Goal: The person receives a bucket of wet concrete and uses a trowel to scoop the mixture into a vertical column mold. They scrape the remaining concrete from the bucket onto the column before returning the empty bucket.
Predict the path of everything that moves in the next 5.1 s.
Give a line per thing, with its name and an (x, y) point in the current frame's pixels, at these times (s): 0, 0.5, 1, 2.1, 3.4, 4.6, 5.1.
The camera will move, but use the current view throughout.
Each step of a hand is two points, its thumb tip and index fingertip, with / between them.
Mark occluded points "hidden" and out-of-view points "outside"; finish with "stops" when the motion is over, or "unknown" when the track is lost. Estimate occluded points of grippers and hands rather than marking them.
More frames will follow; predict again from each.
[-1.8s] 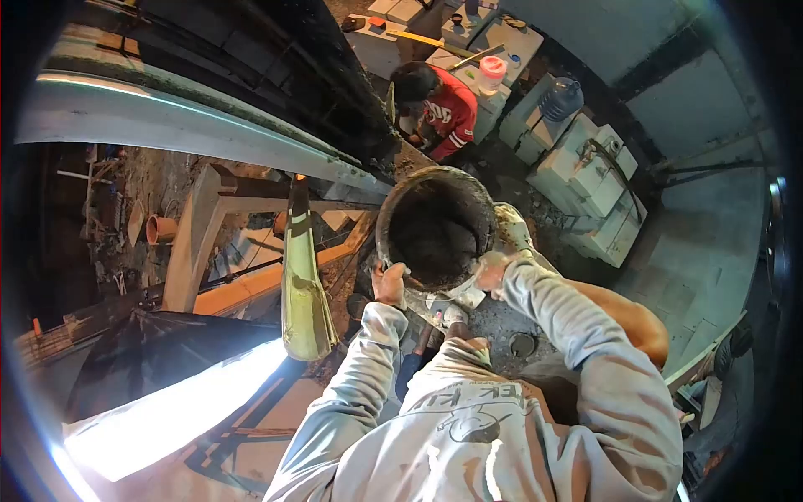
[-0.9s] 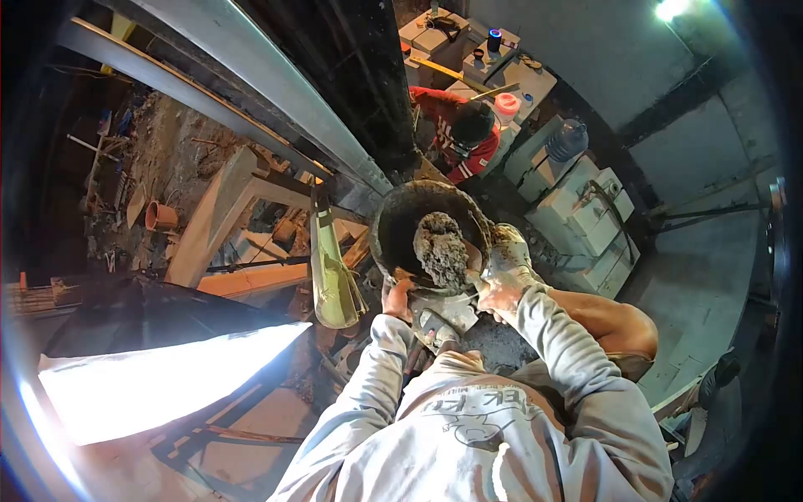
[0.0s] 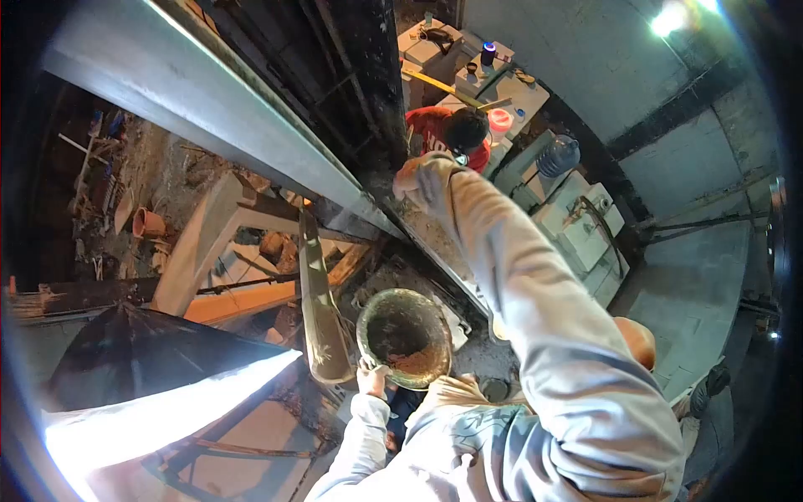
concrete-stained bucket: (404, 338) (434, 309) (396, 360) (410, 335) (407, 327) (447, 279) (458, 261)
wooden-handled trowel: (454, 255) (459, 231) (410, 214) (417, 192) (416, 180) (523, 254) (473, 239)
left hand: (389, 369)/(379, 356) (401, 341)/(396, 318) (372, 379)/(361, 369) (393, 356)/(375, 349) (388, 355)/(374, 349) (416, 313)/(408, 297) (427, 297)/(426, 275)
right hand: (406, 194)/(413, 194) (475, 268)/(478, 268) (396, 223)/(399, 223) (400, 214)/(402, 216) (415, 214)/(422, 210) (542, 282)/(531, 289) (487, 276)/(489, 273)

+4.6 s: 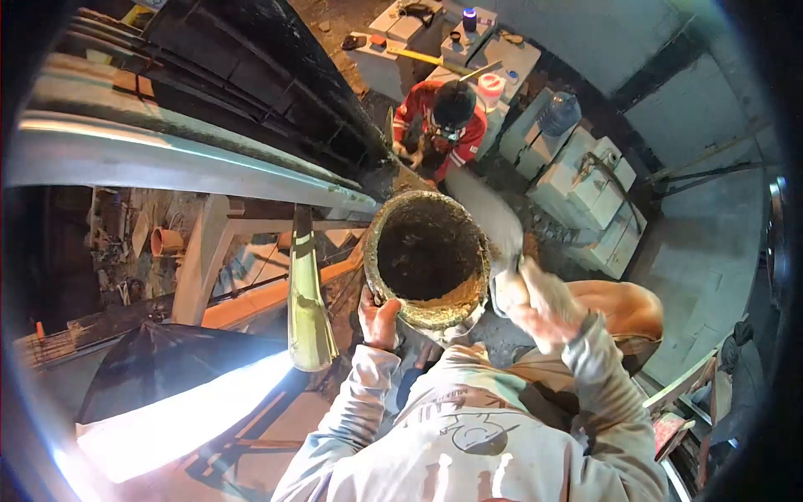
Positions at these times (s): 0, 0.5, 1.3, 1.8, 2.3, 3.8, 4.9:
concrete-stained bucket: (427, 261) (440, 240) (439, 239) (451, 249) (453, 245) (463, 242) (453, 232)
wooden-handled trowel: (493, 230) (452, 217) (450, 277) (453, 273) (458, 265) (486, 265) (451, 282)
left hand: (398, 297)/(390, 283) (413, 279)/(410, 258) (400, 266)/(396, 246) (413, 270)/(405, 249) (414, 261)/(403, 245) (438, 250)/(438, 230) (413, 256)/(408, 242)
right hand: (517, 257)/(506, 266) (472, 252)/(474, 249) (469, 289)/(470, 285) (466, 289)/(468, 281) (473, 283)/(473, 280) (500, 275)/(499, 273) (450, 297)/(454, 294)

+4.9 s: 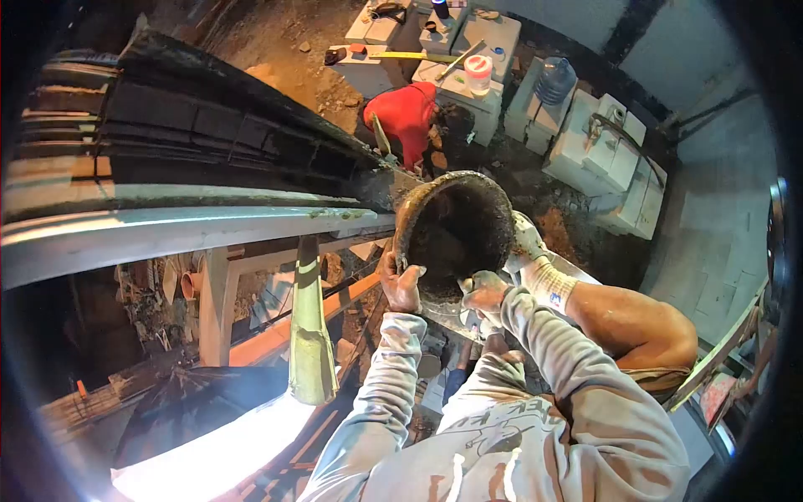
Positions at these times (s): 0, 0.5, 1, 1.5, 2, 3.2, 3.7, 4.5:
concrete-stained bucket: (454, 233) (425, 258) (418, 339) (428, 306) (436, 248) (443, 249) (426, 282) (415, 355)
wooden-handled trowel: (465, 285) (453, 262) (425, 276) (420, 241) (450, 236) (449, 298) (446, 291) (383, 227)
left hand: (416, 267)/(409, 253) (391, 294)/(382, 280) (395, 364)/(390, 361) (398, 343)/(389, 334) (408, 293)/(399, 277) (411, 281)/(397, 257) (392, 313)/(379, 297) (404, 382)/(399, 381)
right hand: (466, 302)/(471, 298) (493, 309)/(500, 310) (453, 296)/(459, 297) (454, 278)/(460, 276) (474, 276)/(474, 259) (451, 320)/(450, 307) (490, 355)/(473, 334) (377, 258)/(383, 256)

